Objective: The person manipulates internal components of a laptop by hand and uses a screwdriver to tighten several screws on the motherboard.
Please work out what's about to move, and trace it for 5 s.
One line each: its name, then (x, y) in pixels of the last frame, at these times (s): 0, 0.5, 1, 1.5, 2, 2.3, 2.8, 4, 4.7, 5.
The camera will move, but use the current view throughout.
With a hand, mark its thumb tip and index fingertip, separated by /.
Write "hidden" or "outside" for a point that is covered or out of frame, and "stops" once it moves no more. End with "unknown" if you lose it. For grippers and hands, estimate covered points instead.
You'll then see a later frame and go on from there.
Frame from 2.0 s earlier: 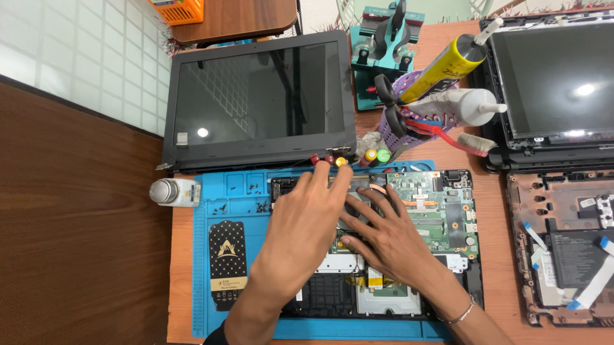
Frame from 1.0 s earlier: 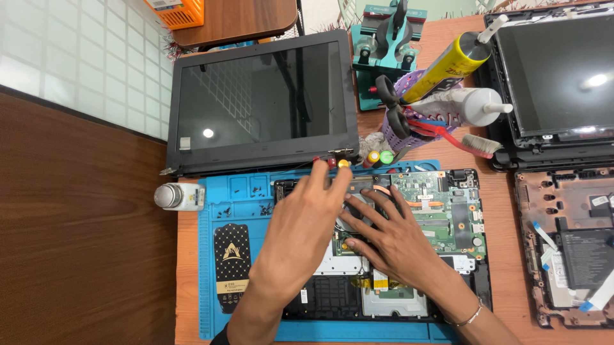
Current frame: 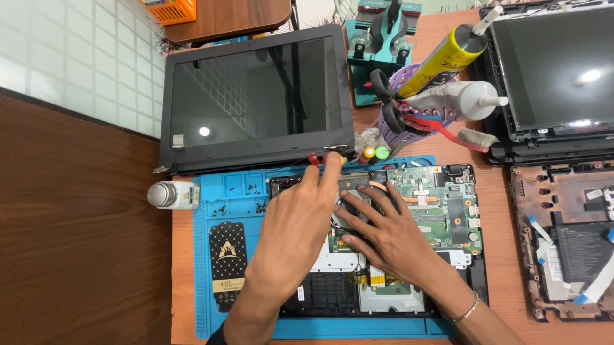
left hand: (320, 200)/(328, 156) (323, 200)/(345, 143) (334, 187)/(327, 144) (331, 185)/(320, 149) (312, 188)/(316, 152) (320, 193)/(330, 146) (322, 206)/(338, 149) (313, 180)/(315, 152) (319, 181)/(317, 163) (325, 198)/(322, 170)

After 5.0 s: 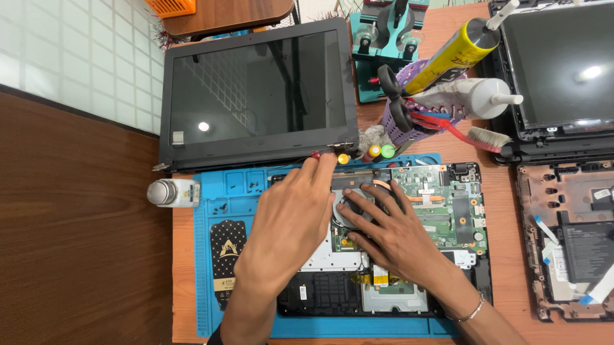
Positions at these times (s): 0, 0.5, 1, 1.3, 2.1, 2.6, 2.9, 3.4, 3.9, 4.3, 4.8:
left hand: (329, 197)/(326, 168) (322, 192)/(329, 182) (315, 197)/(323, 179) (334, 190)/(324, 181) (319, 203)/(324, 184) (332, 188)/(321, 183) (335, 190)/(319, 190) (331, 188)/(316, 189) (319, 197)/(317, 189) (310, 199)/(314, 187) (315, 202)/(297, 200)
right hand: (350, 238)/(340, 205) (350, 239)/(338, 206) (351, 238)/(340, 207) (359, 232)/(352, 209) (362, 226)/(359, 198) (363, 226)/(358, 199) (362, 226)/(356, 201) (363, 226)/(356, 200) (362, 226)/(356, 200) (361, 226)/(356, 200) (354, 227)/(352, 196)

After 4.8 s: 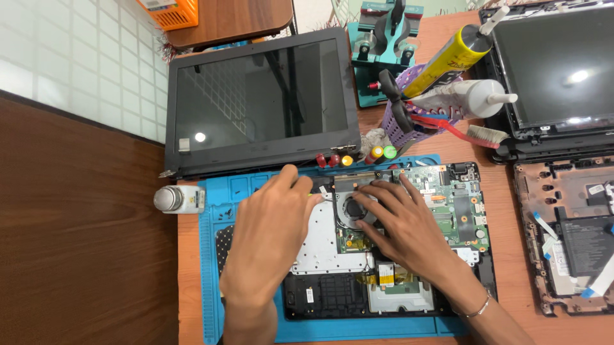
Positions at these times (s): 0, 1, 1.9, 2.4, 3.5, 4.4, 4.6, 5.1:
lime green screwdriver: hidden (266, 197) (257, 181) hidden hidden hidden hidden hidden
left hand: (321, 200)/(303, 198) (283, 199)/(264, 189) (265, 177)/(252, 178) (274, 184)/(260, 186) (265, 200)/(265, 187) (286, 193)/(265, 194) (275, 191)/(263, 191) (267, 198)/(267, 186)
right hand: (359, 226)/(356, 195) (305, 212)/(309, 204) (302, 216)/(297, 191) stops

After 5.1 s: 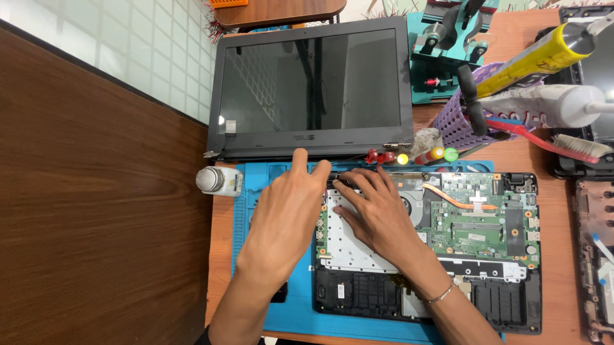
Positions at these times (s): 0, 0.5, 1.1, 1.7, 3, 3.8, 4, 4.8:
left hand: (308, 189)/(309, 178) (304, 191)/(306, 179) (316, 185)/(305, 183) (310, 193)/(311, 177) (310, 193)/(312, 180) (315, 187)/(303, 184) (310, 191)/(309, 183) (318, 181)/(302, 180)

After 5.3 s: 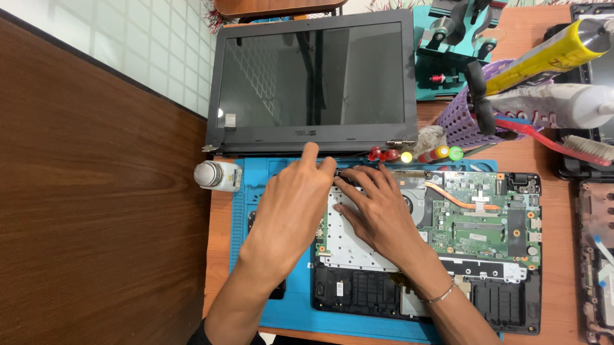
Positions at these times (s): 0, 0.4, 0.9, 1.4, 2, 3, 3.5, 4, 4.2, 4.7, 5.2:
lime green screwdriver: hidden hidden hidden hidden (283, 179) (239, 168) (261, 166) (253, 168) (244, 174) (282, 183) (287, 182)
left hand: (312, 188)/(316, 172) (310, 190)/(311, 179) (307, 187)/(308, 176) (318, 175)/(303, 176) (289, 179)/(273, 182) (242, 164)/(235, 168) (268, 164)/(259, 167) (258, 167)/(250, 166) (249, 171)/(242, 173) (285, 178)/(273, 179) (289, 176)/(276, 180)

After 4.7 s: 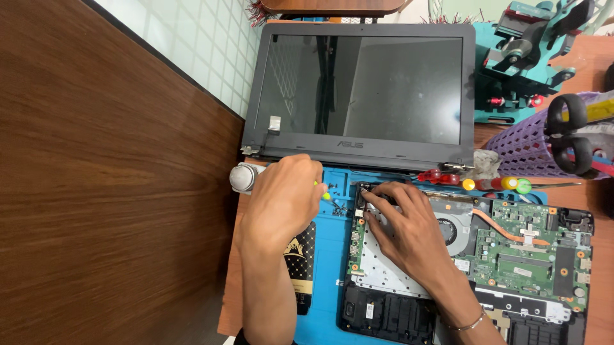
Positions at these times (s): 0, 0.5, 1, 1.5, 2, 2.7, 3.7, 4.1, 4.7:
lime green screwdriver: (321, 191) (326, 190) (331, 190) (335, 190) (335, 190) (341, 194) (354, 198) (350, 196) (359, 195)
left hand: (325, 186)/(312, 186) (329, 183)/(314, 186) (334, 185)/(321, 188) (341, 186)/(327, 188) (340, 184)/(327, 188) (346, 188)/(332, 190) (361, 197)/(347, 192) (354, 192)/(339, 188) (361, 187)/(344, 187)
right hand: (369, 218)/(367, 193) (369, 220)/(366, 194) (365, 223)/(365, 203) (367, 220)/(367, 210) (369, 220)/(373, 210) (370, 220)/(376, 212) (369, 220)/(373, 211) (367, 224)/(373, 199) (368, 224)/(373, 198)

